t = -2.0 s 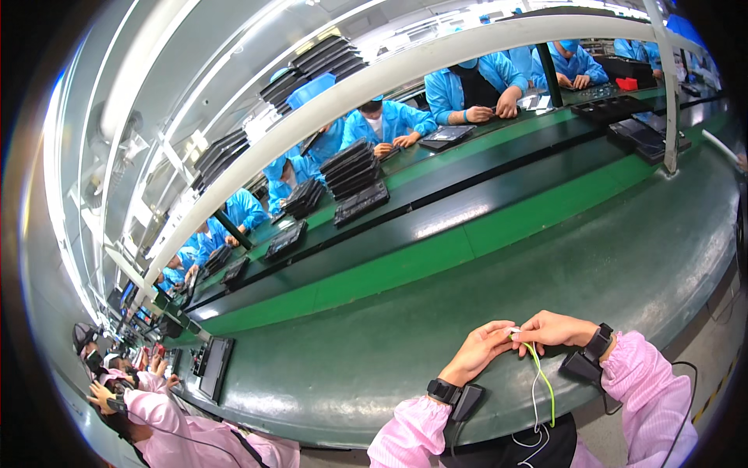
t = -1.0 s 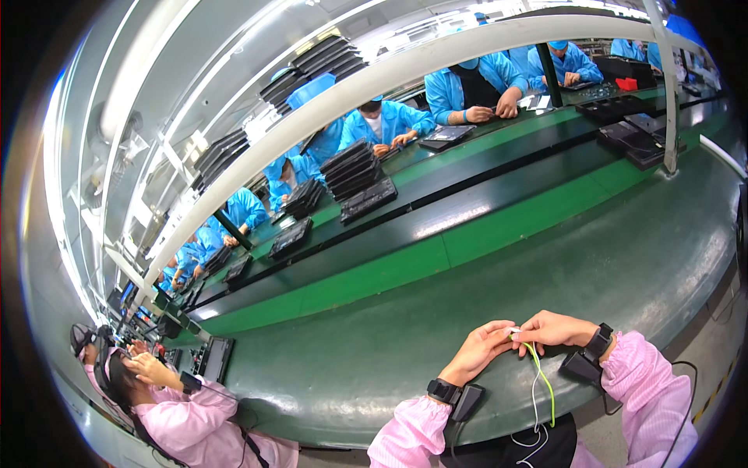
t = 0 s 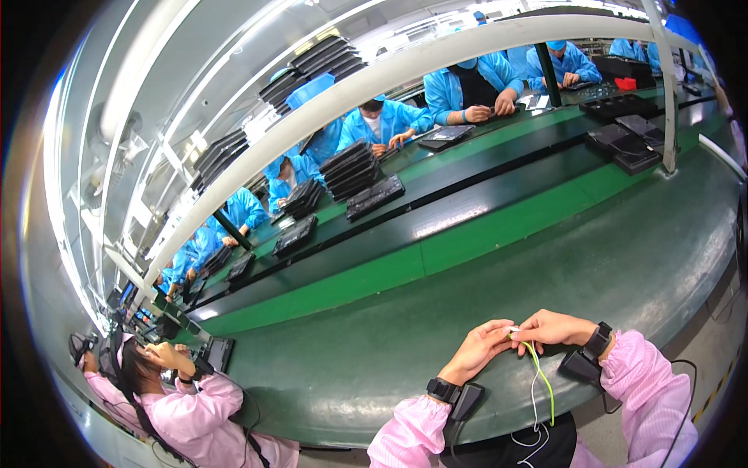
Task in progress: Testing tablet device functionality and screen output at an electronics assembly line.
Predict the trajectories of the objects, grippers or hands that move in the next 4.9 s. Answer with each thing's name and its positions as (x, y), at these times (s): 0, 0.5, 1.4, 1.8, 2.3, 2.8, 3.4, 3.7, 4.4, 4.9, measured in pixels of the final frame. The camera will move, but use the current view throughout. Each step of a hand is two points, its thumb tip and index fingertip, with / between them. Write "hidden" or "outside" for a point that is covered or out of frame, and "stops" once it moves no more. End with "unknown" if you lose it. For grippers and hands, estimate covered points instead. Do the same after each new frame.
green cable: (545, 378) (545, 378) (549, 390) hidden hidden hidden (547, 388) (563, 387) (540, 423) (510, 449)
white earphone cable: (536, 414) (535, 413) (537, 421) hidden hidden hidden (538, 394) (556, 417) outside outside
black foam tray: (625, 145) (625, 145) (625, 145) (625, 145) (626, 150) (616, 155) (586, 202) (552, 250) (512, 350) (513, 362)
black tablet: (617, 140) (617, 140) (617, 140) (617, 140) (607, 151) (593, 157) (552, 206) (512, 264) (463, 373) (465, 378)
black tablet: (639, 126) (639, 126) (639, 126) (639, 126) (638, 135) (630, 140) (608, 173) (585, 215) (560, 314) (556, 318)
left hand: (505, 328)/(514, 323) (503, 328)/(513, 323) (544, 226)/(539, 230) (592, 174)/(580, 184) (594, 180)/(590, 179) (577, 184)/(575, 184) (517, 259)/(516, 262) (484, 331)/(463, 317) (431, 450)/(414, 425) (407, 369)/(393, 349)
right hand: (514, 335)/(516, 349) (513, 335)/(515, 349) (536, 338)/(538, 356) (526, 350)/(517, 358) (537, 345)/(529, 354) (538, 341)/(531, 352) (533, 342)/(537, 360) (546, 354)/(550, 369) (544, 433)/(543, 440) (508, 458)/(514, 463)

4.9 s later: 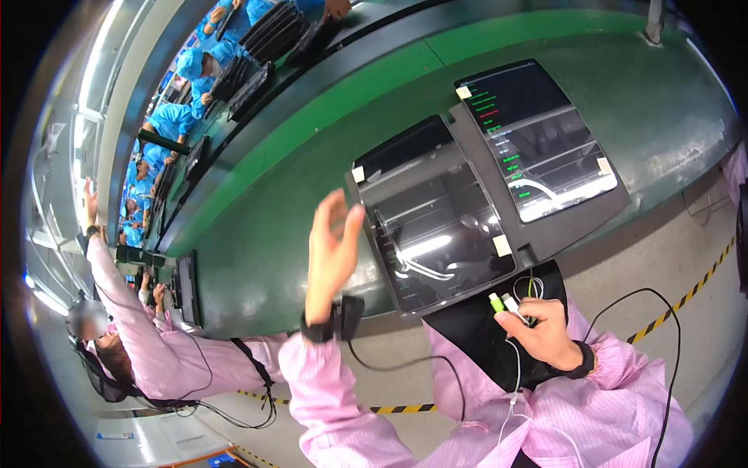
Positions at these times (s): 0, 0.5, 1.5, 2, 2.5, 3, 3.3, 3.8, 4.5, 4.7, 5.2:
green cable: (500, 307) (471, 309) (482, 297) (474, 307) (503, 320) stops
white earphone cable: (518, 369) (506, 386) (513, 375) (526, 377) (561, 304) (576, 265) (580, 279) (597, 273) (588, 286) (596, 287) (591, 281)
black tablet: (432, 216) (433, 221) (442, 220) (436, 220) (455, 229) stops
black tablet: (535, 140) (535, 142) (537, 142) (537, 142) (537, 142) (538, 147) (543, 167) (546, 170) (542, 173) (543, 173) (546, 169)
left hand: (359, 213)/(340, 193) (333, 160)/(356, 156) (367, 171)/(360, 163) (392, 223)/(339, 168) (359, 156)/(323, 136) (496, 68)/(461, 77) (504, 85)/(461, 88) (509, 98)/(462, 90) (511, 98)/(464, 93) (518, 107)/(466, 88) (526, 139)/(477, 86)
right hand: (500, 319)/(508, 326) (475, 321)/(481, 331) (484, 309)/(492, 316) (486, 316)/(493, 315) (646, 217)/(633, 212) (631, 210)/(618, 200) (635, 216)/(625, 199) (604, 253)/(595, 258) (594, 254)/(587, 261) (594, 251)/(586, 258) (601, 239)/(592, 257)

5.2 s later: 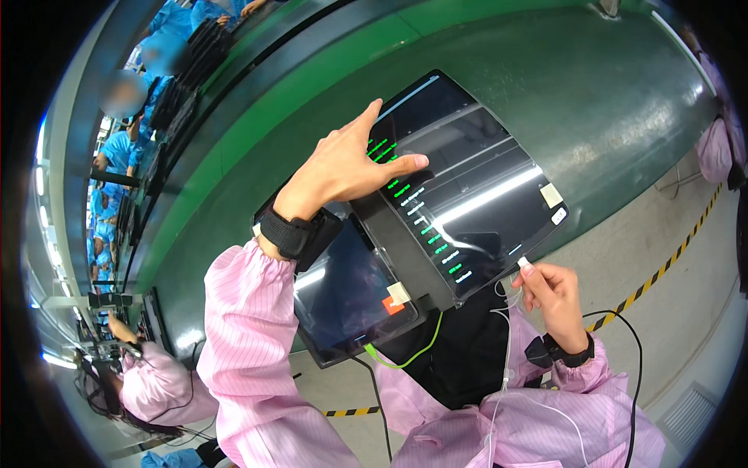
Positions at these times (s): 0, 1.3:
white earphone cable: (507, 322) (489, 311)
left hand: (420, 165)/(367, 103) (311, 351)/(265, 309)
right hand: (525, 269)/(515, 288) (472, 370)/(455, 369)

